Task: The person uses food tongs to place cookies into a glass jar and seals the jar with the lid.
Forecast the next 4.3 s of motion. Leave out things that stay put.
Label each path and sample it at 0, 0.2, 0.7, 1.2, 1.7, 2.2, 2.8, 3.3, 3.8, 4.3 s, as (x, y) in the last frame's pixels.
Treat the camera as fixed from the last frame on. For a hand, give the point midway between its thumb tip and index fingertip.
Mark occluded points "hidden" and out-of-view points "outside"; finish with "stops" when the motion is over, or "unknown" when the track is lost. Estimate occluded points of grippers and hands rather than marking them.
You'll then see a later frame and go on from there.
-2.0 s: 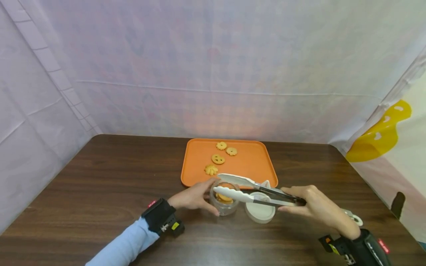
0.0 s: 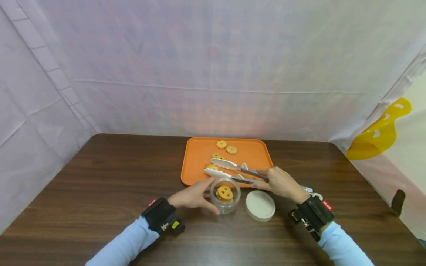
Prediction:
metal tongs with white tips: (249, 176) (249, 176) (250, 176) (262, 179) (274, 181) (280, 180) (280, 188) (276, 198) (274, 199) (275, 188)
ridged flower-shaped cookie: (211, 168) (211, 168) (212, 166) (223, 165) (235, 164) (238, 162) (230, 171) (224, 187) hidden hidden
right hand: (251, 178) (251, 178) (252, 180) (263, 182) (277, 186) (286, 187) (288, 193) (283, 200) (281, 202) (279, 192)

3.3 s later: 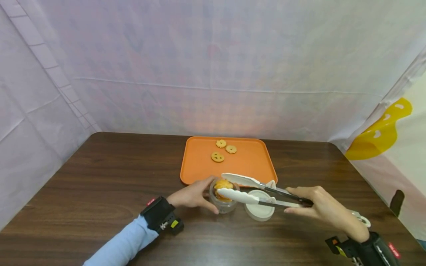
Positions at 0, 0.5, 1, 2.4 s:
metal tongs with white tips: (275, 198) (273, 199) (274, 188) (252, 169)
right hand: (282, 200) (280, 201) (278, 192) (257, 176)

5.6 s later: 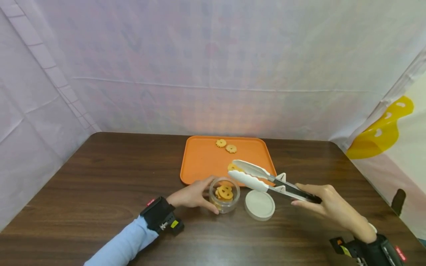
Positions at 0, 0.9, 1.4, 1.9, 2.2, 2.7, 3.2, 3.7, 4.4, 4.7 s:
metal tongs with white tips: hidden (269, 199) (267, 199) (266, 200) (266, 198) (273, 174) (268, 165) stops

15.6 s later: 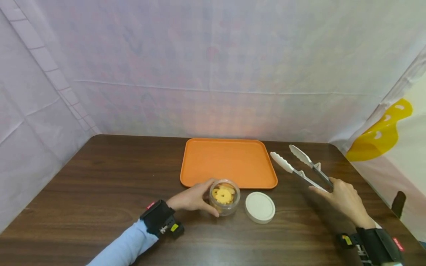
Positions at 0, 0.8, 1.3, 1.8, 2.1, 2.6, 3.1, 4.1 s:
metal tongs with white tips: (312, 175) (319, 178) (320, 181) stops
white round jar lid: (260, 207) (260, 207) (260, 207) (260, 207) (260, 207) (259, 206) (253, 191) hidden
right hand: (315, 184) (319, 189) (317, 194) (313, 182) (277, 187) (250, 206) (246, 190) unknown

